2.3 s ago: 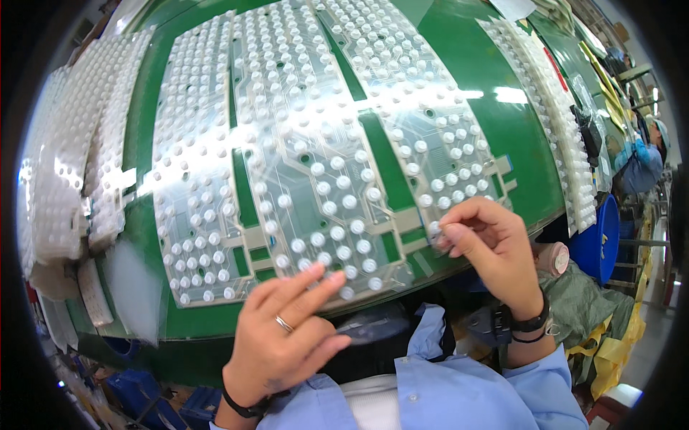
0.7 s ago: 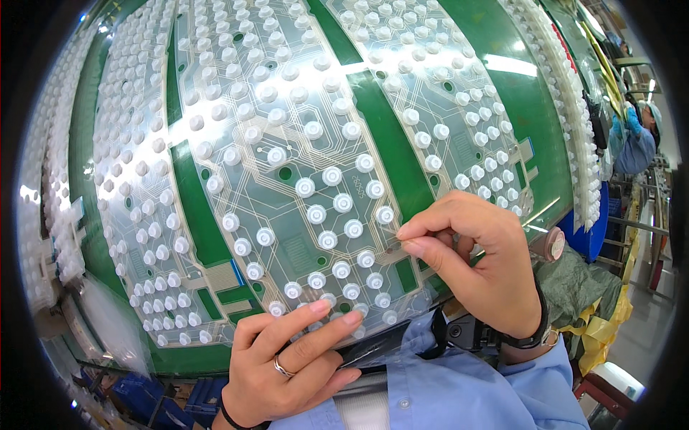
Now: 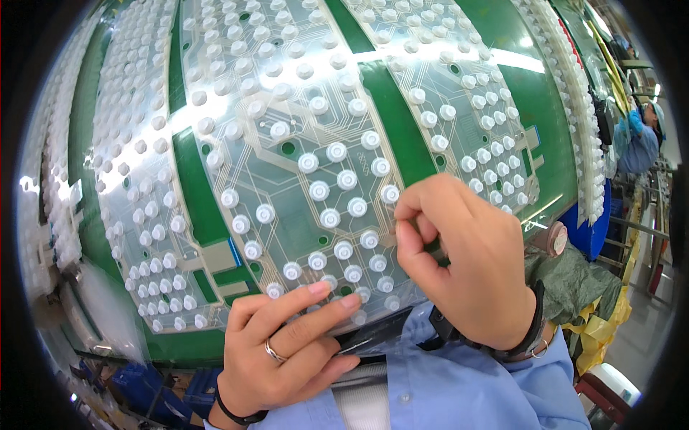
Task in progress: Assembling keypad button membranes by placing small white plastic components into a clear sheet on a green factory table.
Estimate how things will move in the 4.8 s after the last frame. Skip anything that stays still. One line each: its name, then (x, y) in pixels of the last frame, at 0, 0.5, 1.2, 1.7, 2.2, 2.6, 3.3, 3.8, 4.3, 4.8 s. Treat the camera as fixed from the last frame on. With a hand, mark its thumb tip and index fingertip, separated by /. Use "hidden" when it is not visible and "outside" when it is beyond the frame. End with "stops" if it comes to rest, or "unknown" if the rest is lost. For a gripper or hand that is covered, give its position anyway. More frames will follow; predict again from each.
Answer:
transparent sticker backing sheet: (375, 333) (374, 358) (401, 328) (396, 327) (396, 328) (399, 322) (393, 335) (389, 327) (392, 318) (380, 350)
left hand: (353, 359)/(319, 354) (370, 371)/(332, 362) (376, 349)/(349, 346) (375, 352)/(346, 353) (375, 351)/(344, 352) (372, 350)/(347, 346) (369, 364)/(324, 350) (362, 350)/(324, 338) (360, 337)/(329, 332) (377, 366)/(365, 352)
right hand: (415, 219)/(413, 211) (409, 364)/(397, 346) (439, 277)/(430, 268) (430, 265)/(416, 258) (429, 264)/(419, 257) (429, 269)/(418, 258) (431, 227)/(424, 192) (418, 224)/(416, 208) (413, 218)/(422, 208) (394, 331)/(392, 322)

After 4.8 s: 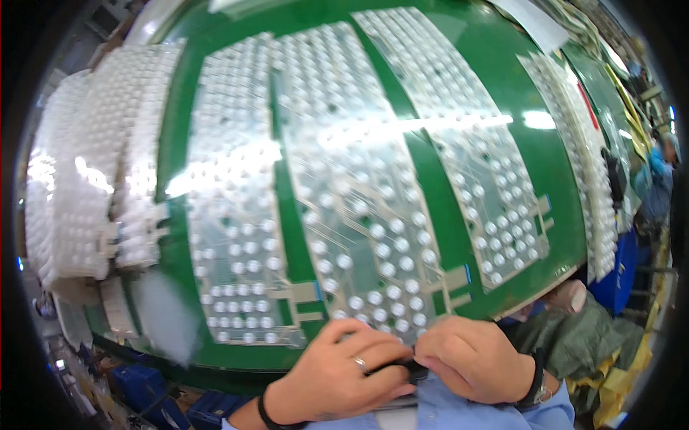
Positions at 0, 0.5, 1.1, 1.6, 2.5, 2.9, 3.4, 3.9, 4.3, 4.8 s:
clear keypad membrane with white domes: (350, 183) (350, 183) (350, 183) (350, 183) (350, 183) (388, 212) (481, 165) stops
clear keypad membrane with white domes: (231, 199) (231, 199) (231, 199) (231, 199) (231, 199) (231, 199) (239, 196) (300, 194) (305, 194) (300, 223)
transparent sticker backing sheet: (409, 376) (423, 372) (413, 368) (408, 373) (409, 369) (433, 408) (335, 364) (406, 374) (407, 360) (396, 375)
left hand: (404, 390)/(397, 377) (406, 395)/(398, 383) (382, 384)/(367, 377) (383, 387)/(364, 379) (381, 390)/(360, 376) (395, 416)/(385, 407) (306, 371)/(294, 363) (401, 375)/(378, 370) (387, 371)/(358, 365) (381, 395)/(346, 387)
right hand: (422, 360)/(422, 352) (441, 355)/(442, 349) (457, 286)/(457, 281) (454, 289)/(451, 286) (461, 305)/(468, 295) (477, 344)/(481, 311) (546, 240)/(567, 195) (406, 379)/(407, 368) (444, 350)/(445, 344) (416, 291)/(415, 285)

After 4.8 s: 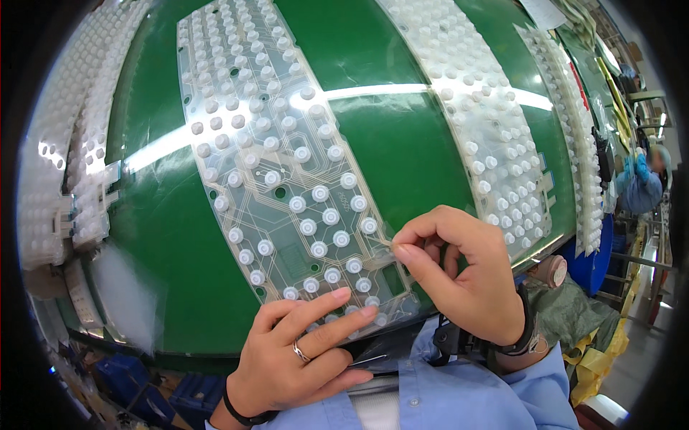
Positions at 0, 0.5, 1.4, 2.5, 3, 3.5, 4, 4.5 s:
transparent sticker backing sheet: (382, 353) (385, 351) (383, 349) (373, 382) (386, 359) (382, 365) (382, 366) (384, 358)
left hand: (366, 377)/(326, 368) (367, 377)/(324, 372) (366, 373)/(323, 367) (375, 384)/(341, 382) (360, 374)/(332, 370) stops
right hand: (405, 253)/(404, 246) (402, 254)/(405, 250) (398, 251)/(400, 233) (398, 384)/(393, 376) (408, 301)/(404, 291) (399, 299)/(394, 292) stops

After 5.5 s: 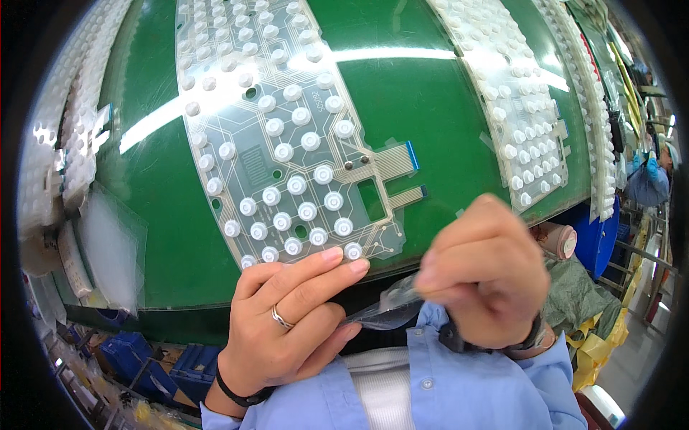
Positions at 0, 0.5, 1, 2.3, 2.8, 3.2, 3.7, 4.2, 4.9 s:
clear keypad membrane with white domes: (502, 82) (502, 82) (502, 82) (502, 82) (502, 82) (465, 64) (439, 53) (477, 80) (432, 109)
clear keypad membrane with white domes: (261, 97) (261, 97) (261, 97) (261, 97) (327, 91) (471, 31) (430, 60) (474, 88) (427, 146)
transparent sticker backing sheet: (382, 312) (386, 316) (385, 318) (381, 324) (375, 371) (102, 258) (105, 264) stops
left hand: (353, 325)/(324, 323) (354, 326)/(322, 330) (359, 332)/(323, 328) (342, 336)/(310, 327) (338, 379)/(326, 366) (106, 324)/(93, 311) (113, 303)/(86, 269) (444, 253)/(485, 214) (342, 119)/(394, 94)
right hand: (419, 288)/(421, 276) (408, 239)/(403, 230) (406, 233)/(401, 224) (416, 222)/(424, 199) (481, 252)/(484, 197) (549, 161)/(551, 130) (539, 226)/(542, 218) (517, 260)/(511, 217) (526, 241)/(511, 208)

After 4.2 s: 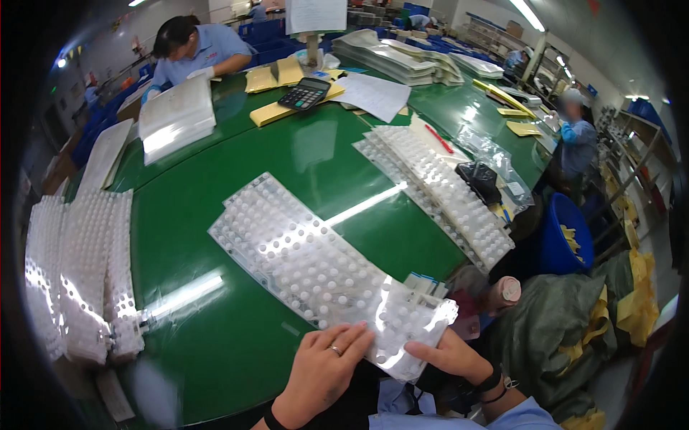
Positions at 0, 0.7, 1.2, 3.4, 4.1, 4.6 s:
clear keypad membrane with white domes: (328, 263) (309, 293) (311, 295) hidden hidden hidden
clear keypad membrane with white domes: (321, 274) (306, 316) (309, 317) (419, 178) (432, 183) (432, 183)
clear keypad membrane with white domes: hidden hidden hidden (43, 304) (39, 270) (40, 263)
left hand: (359, 363)/(368, 332) (258, 319)/(271, 305) (250, 325)/(263, 294) (83, 380)/(61, 341) unknown
right hand: (409, 346)/(400, 322) (435, 327)/(420, 312) (430, 316)/(416, 305) (465, 227)/(474, 201) (335, 329)/(320, 315) (336, 327)/(323, 314)

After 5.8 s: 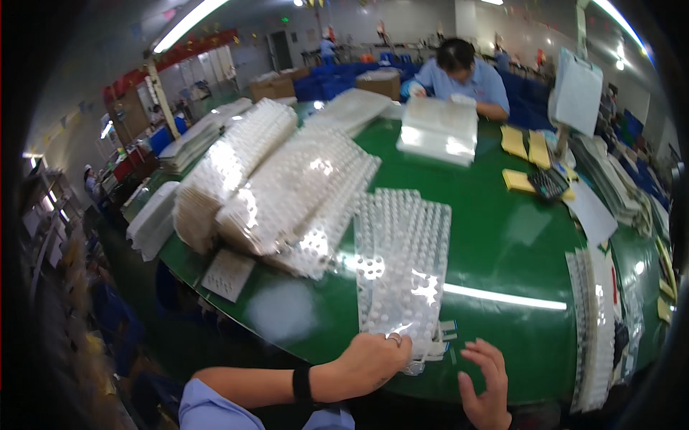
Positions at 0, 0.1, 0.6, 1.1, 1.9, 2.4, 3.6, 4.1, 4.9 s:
clear keypad membrane with white domes: (379, 274) (368, 283) (370, 277) (364, 278) (376, 280) (376, 282) (371, 275) stops
clear keypad membrane with white domes: (396, 271) (386, 280) (392, 280) (394, 283) (466, 268) (430, 295) stops
clear keypad membrane with white domes: (411, 279) (403, 289) (412, 294) (416, 278) (477, 261) (465, 299) (486, 307) stops
small clear sheet of dot stickers: hidden hidden hidden hidden hidden hidden (215, 280) (446, 394) (445, 415)
left hand: (385, 367)/(393, 352) (382, 382)/(402, 353) (376, 393)/(380, 352) (368, 381)/(375, 354) (365, 379)/(377, 357) (355, 363)/(355, 358) (205, 281)/(203, 274) outside/(434, 411) (429, 411)/(434, 402)
right hand: (461, 378)/(465, 353) (436, 376)/(441, 350) (380, 387)/(392, 333) (409, 359)/(398, 326) (486, 341)/(473, 311) (496, 344)/(495, 325) (481, 387)/(491, 361) (458, 390)/(445, 373) (466, 417)/(468, 406)

